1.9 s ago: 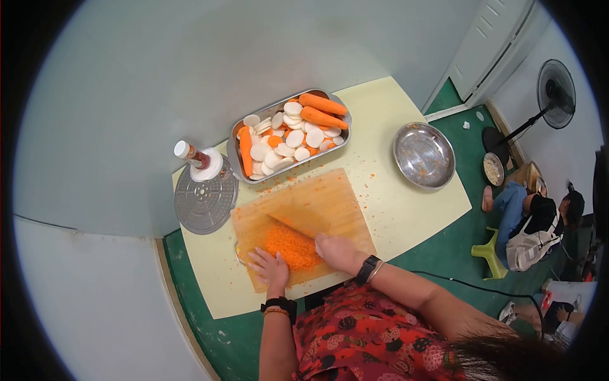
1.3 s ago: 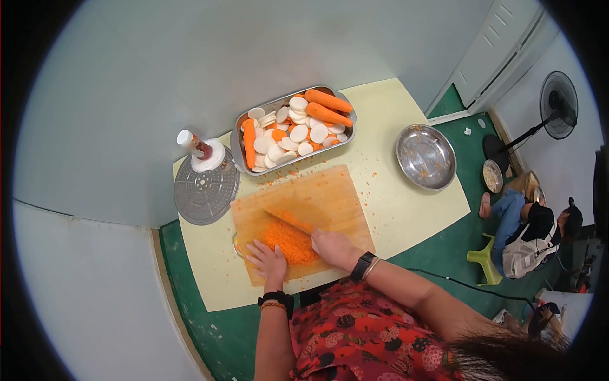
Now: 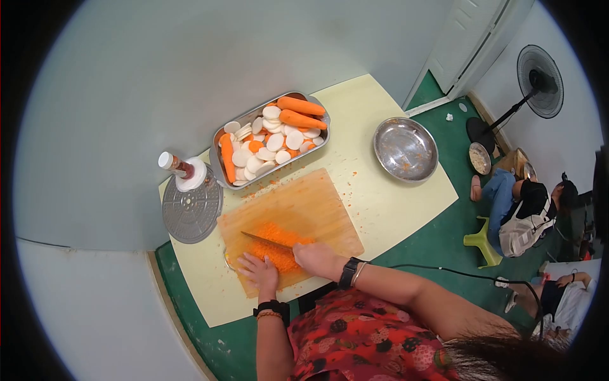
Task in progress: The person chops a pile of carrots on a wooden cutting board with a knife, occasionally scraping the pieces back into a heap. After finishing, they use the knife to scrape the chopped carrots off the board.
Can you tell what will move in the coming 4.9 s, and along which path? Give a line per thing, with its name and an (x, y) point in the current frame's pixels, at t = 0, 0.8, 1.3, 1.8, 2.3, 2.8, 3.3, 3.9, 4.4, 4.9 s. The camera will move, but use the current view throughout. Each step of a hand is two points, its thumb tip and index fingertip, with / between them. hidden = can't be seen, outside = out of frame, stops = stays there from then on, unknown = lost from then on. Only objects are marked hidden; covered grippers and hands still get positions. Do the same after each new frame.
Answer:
kitchen knife: (273, 245) (279, 237) (283, 233) (292, 240) (322, 241) (348, 252) (319, 240) (307, 235) (273, 238) (268, 245)
right hand: (297, 255)/(302, 253) (301, 247)/(307, 247) (302, 244)/(308, 243) (315, 254)/(319, 251) (344, 256)/(347, 252) (375, 235)/(366, 234) (341, 221)/(332, 221) (331, 238)/(334, 233) (292, 255)/(296, 253) (288, 259)/(294, 258)

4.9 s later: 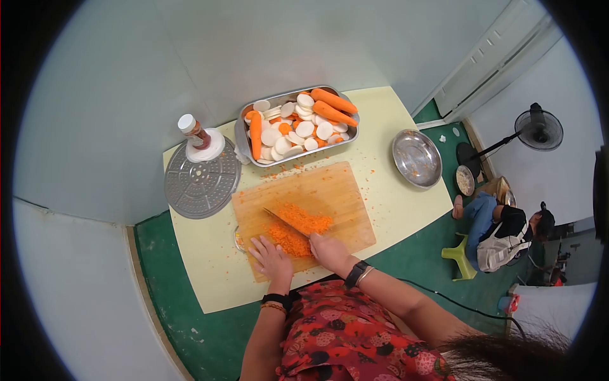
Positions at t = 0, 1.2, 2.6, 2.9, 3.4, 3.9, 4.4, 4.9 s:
kitchen knife: (292, 227) (299, 220) (309, 216) (311, 214) (313, 211) (319, 208) (335, 202) (314, 213)
left hand: (279, 247)/(261, 237) (270, 238)/(252, 229) unknown
right hand: (312, 242)/(316, 242) (315, 238)/(320, 238) (326, 236)/(330, 236) (327, 235)/(331, 235) (330, 233)/(334, 233) (335, 229)/(339, 230) (348, 223)/(351, 224) (330, 234)/(333, 233)

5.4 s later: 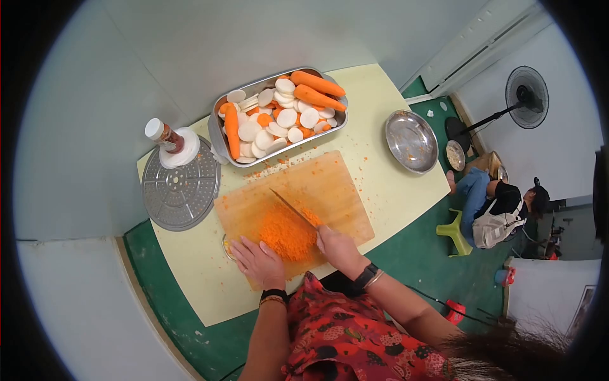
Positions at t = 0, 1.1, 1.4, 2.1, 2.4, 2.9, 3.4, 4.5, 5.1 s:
kitchen knife: (299, 212) (284, 225) (288, 228) (294, 222) (292, 223) (295, 221) (299, 214) (283, 233) (283, 233)
right hand: (319, 236)/(324, 235) (306, 246)/(311, 245) (309, 247)/(314, 246) (314, 241)/(319, 239) (313, 242)/(318, 240) (316, 238)/(321, 235) (320, 235)/(325, 234) (306, 248)/(311, 246) (306, 249)/(312, 247)

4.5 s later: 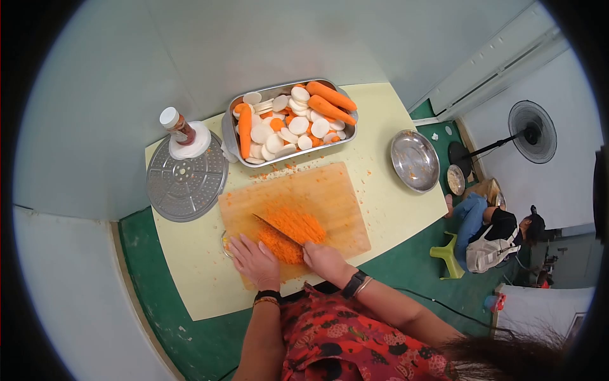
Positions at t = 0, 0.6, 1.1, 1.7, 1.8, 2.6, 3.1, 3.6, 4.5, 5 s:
kitchen knife: (284, 235) (284, 235) (286, 244) (285, 236) (283, 233) (284, 251) (286, 240) (284, 233) (280, 233) (278, 238)
right hand: (304, 253)/(309, 251) (305, 253)/(310, 252) (309, 262)/(314, 261) (305, 253)/(311, 253) (306, 254)/(312, 253) (308, 267)/(313, 265) (306, 258)/(311, 257) (306, 254)/(311, 253) (302, 253)/(307, 252) (299, 255)/(304, 254)

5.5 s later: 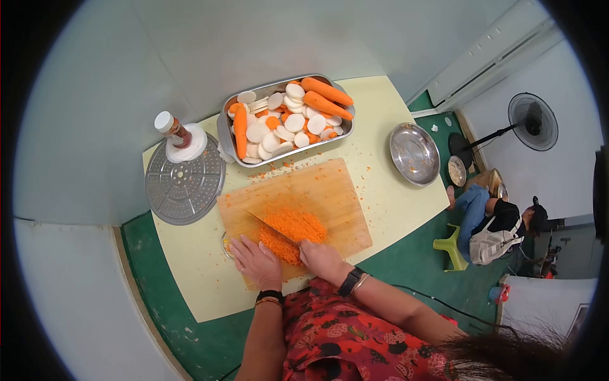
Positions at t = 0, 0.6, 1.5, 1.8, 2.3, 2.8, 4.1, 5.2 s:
kitchen knife: (280, 233) (284, 231) (291, 245) (288, 239) (283, 232) (281, 229) (275, 235) (275, 228)
right hand: (302, 251)/(307, 250) (304, 248)/(310, 249) (316, 260)/(321, 258) (310, 256)/(316, 255) (304, 251)/(311, 251) (301, 246)/(307, 246) (297, 251)/(303, 250) (296, 247)/(302, 247)

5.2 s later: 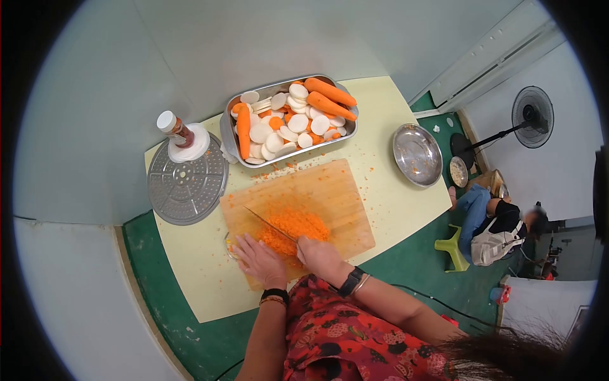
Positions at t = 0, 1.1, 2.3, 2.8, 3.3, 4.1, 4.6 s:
kitchen knife: (278, 229) (285, 228) (291, 240) (287, 236) (287, 234) (277, 233) (277, 236)
right hand: (299, 248)/(305, 248) (303, 246)/(310, 247) (313, 257)/(318, 255) (308, 254)/(314, 253) (308, 252)/(313, 251) (300, 251)/(305, 250) (298, 252)/(304, 251)

